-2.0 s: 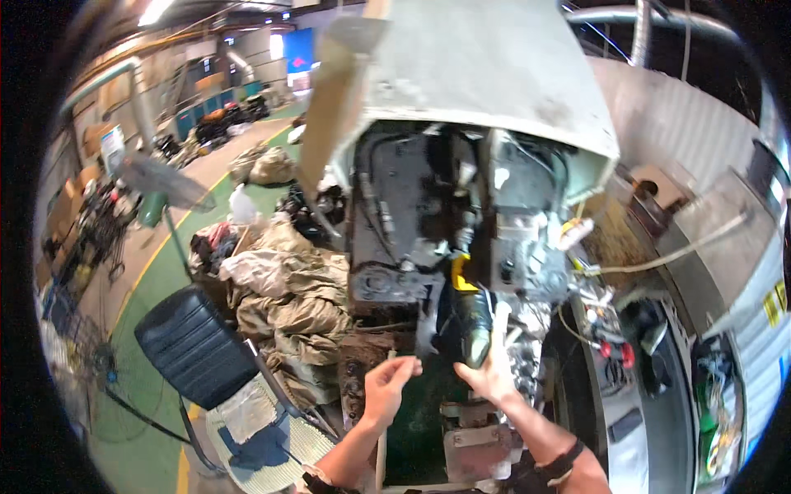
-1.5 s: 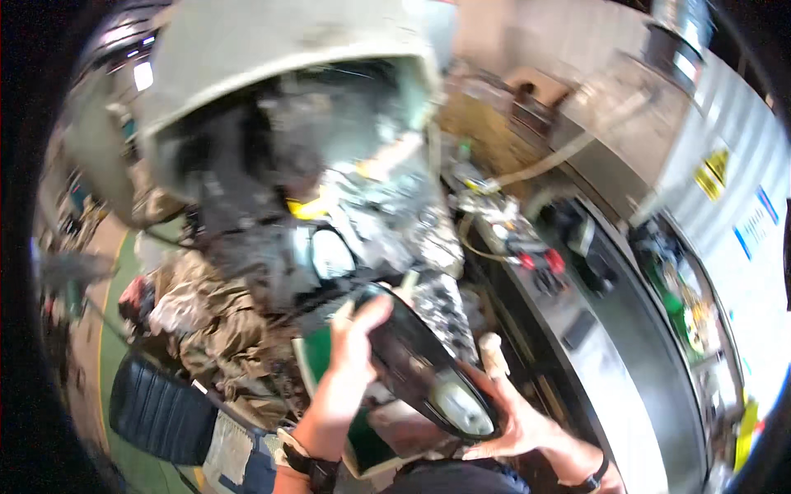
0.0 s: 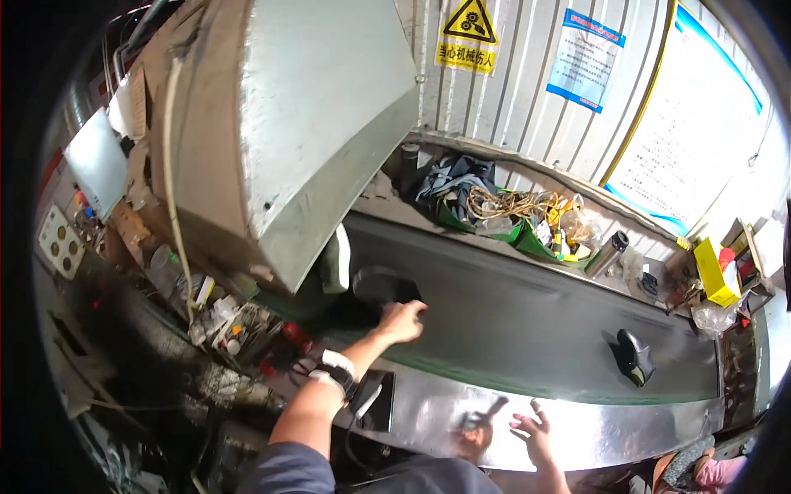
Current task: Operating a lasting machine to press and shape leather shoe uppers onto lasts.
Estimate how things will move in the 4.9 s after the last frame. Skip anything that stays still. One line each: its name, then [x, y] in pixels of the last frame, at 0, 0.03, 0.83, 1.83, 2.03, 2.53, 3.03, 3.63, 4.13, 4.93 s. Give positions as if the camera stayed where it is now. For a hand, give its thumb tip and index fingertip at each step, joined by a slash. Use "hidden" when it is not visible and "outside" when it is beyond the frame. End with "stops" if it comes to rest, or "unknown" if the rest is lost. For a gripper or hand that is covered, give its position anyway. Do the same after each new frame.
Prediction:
black leather shoe upper: [383, 290] [405, 305] [514, 409] [472, 419] [472, 418] [463, 439] [434, 458] outside outside outside
green shoe last: [335, 259] [335, 259] [407, 311] [488, 461] [486, 451] [484, 469] outside outside outside outside
left hand: [429, 330]/[429, 307] [444, 335]/[447, 314] [393, 349]/[412, 335] [463, 373]/[458, 378] [462, 369]/[455, 371] [465, 400]/[446, 392] [423, 424]/[408, 418] outside outside outside
right hand: [531, 419]/[543, 403] [523, 419]/[535, 403] [549, 431]/[532, 423] [465, 476]/[478, 460] [457, 466]/[505, 438] [466, 485]/[492, 457] [460, 457]/[463, 439] outside outside outside/[188, 492]

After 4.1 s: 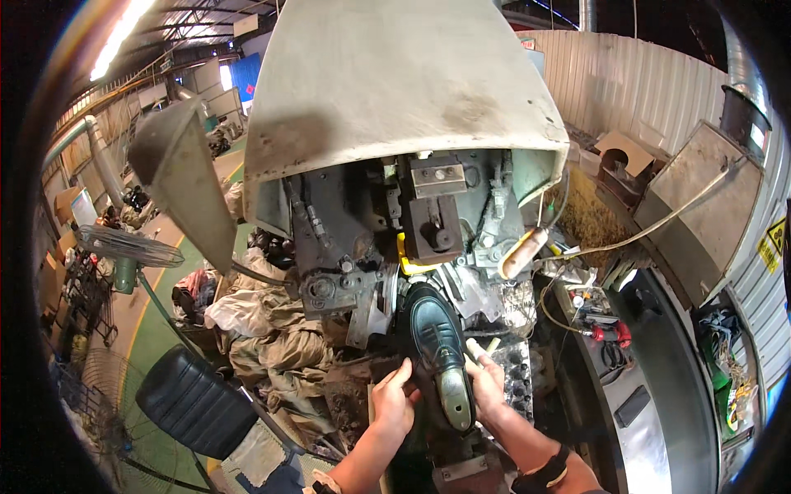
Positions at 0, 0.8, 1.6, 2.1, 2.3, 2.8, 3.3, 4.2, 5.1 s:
black leather shoe upper: [436, 340] [435, 345] [438, 343] [441, 330] [440, 331] [432, 326] [535, 363] hidden hidden
green shoe last: [454, 395] [452, 399] [456, 405] [459, 390] [458, 392] [450, 383] [531, 399] hidden hidden
black leather shoe upper: [669, 313] [669, 313] [669, 313] [669, 313] [669, 313] [669, 313] [669, 313] [669, 313] [686, 402]
left hand: [405, 360]/[412, 364] [405, 356]/[415, 358] [364, 469]/[363, 465] [396, 371]/[406, 368] [404, 356]/[425, 349] [400, 345]/[424, 339] [607, 450]/[621, 432] [624, 414]/[632, 392] [667, 335]/[665, 328]
right hand: [462, 355]/[467, 339] [456, 349]/[460, 337] [539, 371]/[541, 366] [470, 343]/[447, 359] [471, 350]/[442, 359] [468, 352]/[451, 357] [599, 443]/[584, 424] outside [679, 437]/[671, 445]

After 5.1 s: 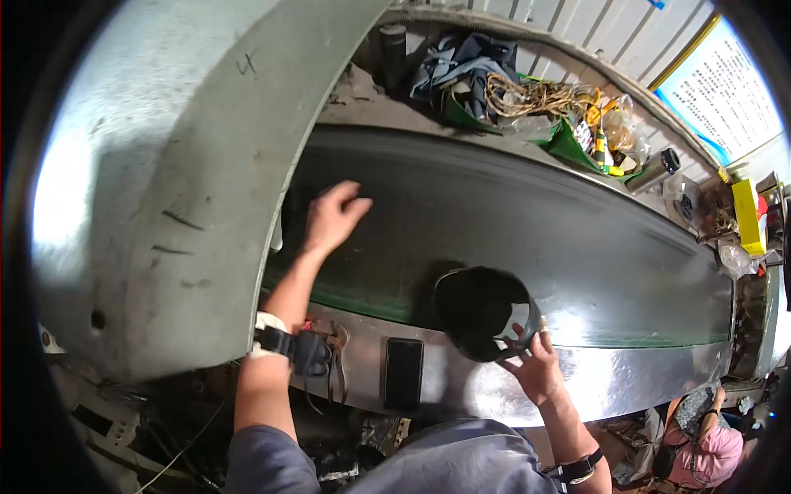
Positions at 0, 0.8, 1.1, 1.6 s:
black leather shoe upper: [486, 312] [557, 364] [561, 359] [473, 352]
green shoe last: [277, 232] [458, 324] [490, 361] hidden
left hand: [350, 211]/[340, 199] [466, 370]/[478, 363] [518, 425]/[525, 417] [480, 317]/[472, 319]
right hand: [529, 341]/[530, 319] [587, 400]/[577, 379] [589, 397]/[583, 381] [498, 433]/[510, 420]

